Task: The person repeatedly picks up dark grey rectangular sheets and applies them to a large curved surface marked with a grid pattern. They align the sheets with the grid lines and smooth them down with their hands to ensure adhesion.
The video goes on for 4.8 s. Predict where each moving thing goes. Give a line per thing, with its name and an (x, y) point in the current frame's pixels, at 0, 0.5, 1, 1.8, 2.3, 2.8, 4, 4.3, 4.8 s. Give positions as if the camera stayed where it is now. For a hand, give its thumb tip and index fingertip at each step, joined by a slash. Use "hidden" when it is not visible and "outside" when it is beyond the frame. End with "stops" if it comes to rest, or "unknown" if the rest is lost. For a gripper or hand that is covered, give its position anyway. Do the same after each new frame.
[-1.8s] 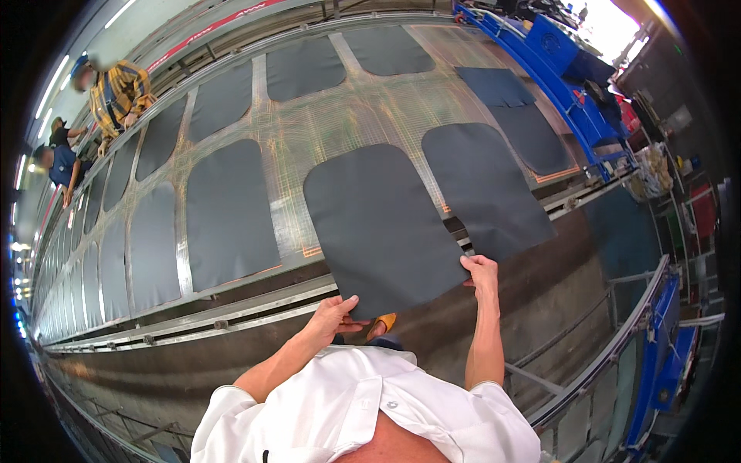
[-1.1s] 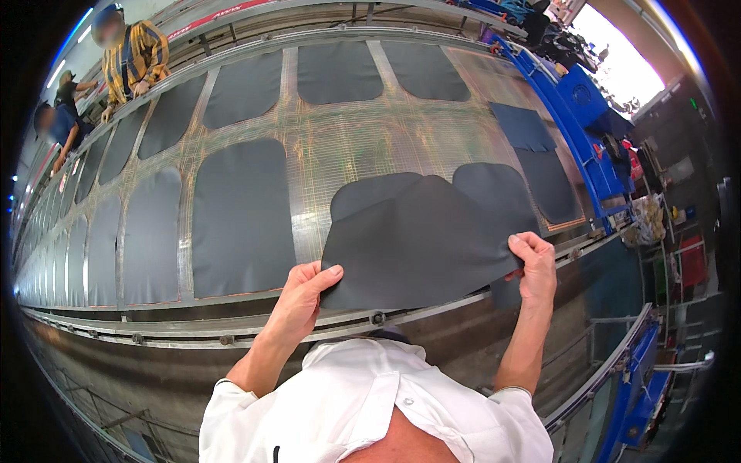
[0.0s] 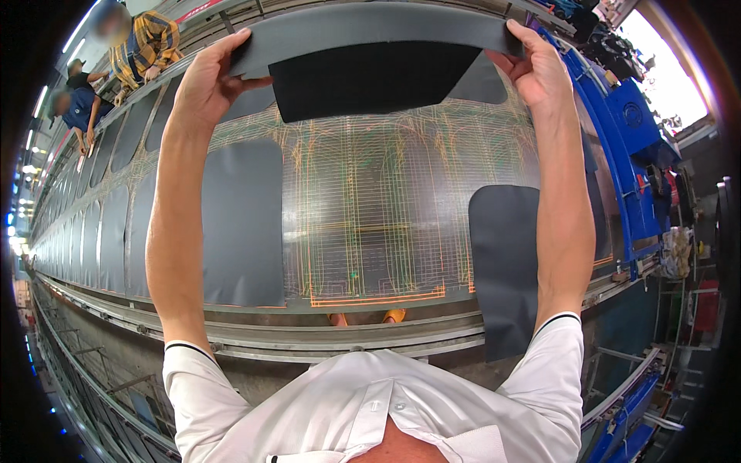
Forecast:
dark grey sheet with rounded corners: (376, 60) (374, 172) (373, 203) (375, 206) (372, 206) (373, 208) stops
left hand: (236, 33)/(253, 34) (286, 223)/(287, 229) (307, 272)/(305, 283) (311, 282)/(308, 291) (312, 285)/(311, 296) (315, 290)/(313, 300) (318, 294)/(314, 303) stops
right hand: (513, 24)/(508, 23) (459, 210)/(459, 213) (435, 269)/(434, 271) (439, 275)/(439, 280) (441, 279)/(441, 284) (445, 284)/(446, 290) (448, 286)/(451, 292) stops

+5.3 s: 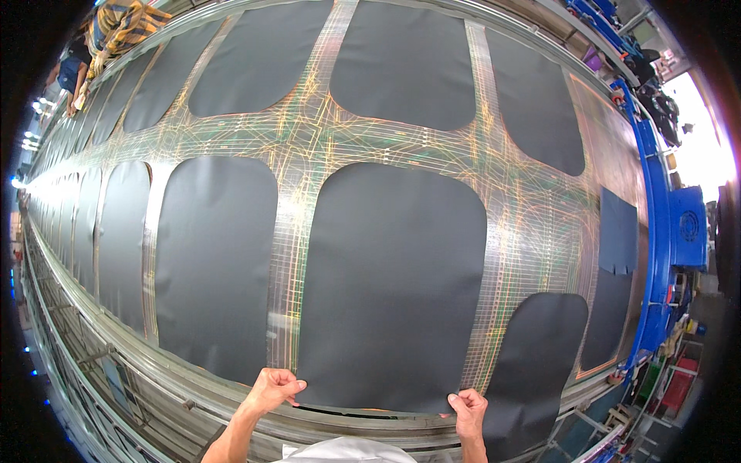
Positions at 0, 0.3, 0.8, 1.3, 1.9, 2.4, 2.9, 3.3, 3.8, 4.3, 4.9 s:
right hand: (452, 396)/(453, 401) (451, 398)/(454, 403) (451, 398)/(454, 403) (450, 400)/(454, 405) (448, 400)/(454, 405) (448, 400)/(453, 405) (449, 400)/(453, 405) (446, 398)/(449, 403) (442, 392)/(441, 396) stops

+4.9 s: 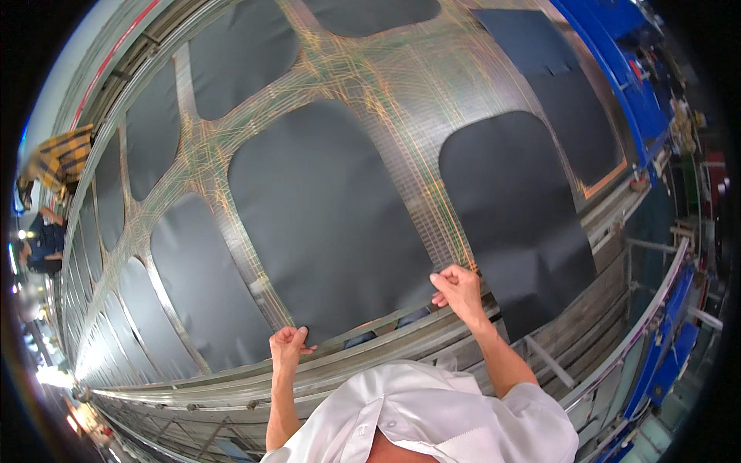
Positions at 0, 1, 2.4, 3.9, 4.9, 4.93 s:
dark grey sheet with rounded corners: (326, 220) (333, 215) (341, 212) (321, 215) stops
left hand: (303, 328)/(303, 338) (315, 332)/(314, 341) (318, 336)/(318, 343) (326, 188)/(300, 163) (287, 156)/(257, 143) (287, 157)/(257, 144)
right hand: (434, 275)/(438, 283) (448, 275)/(453, 281) (450, 282)/(454, 287) (316, 162)/(304, 140) (304, 184)/(293, 155) (303, 178)/(292, 151)

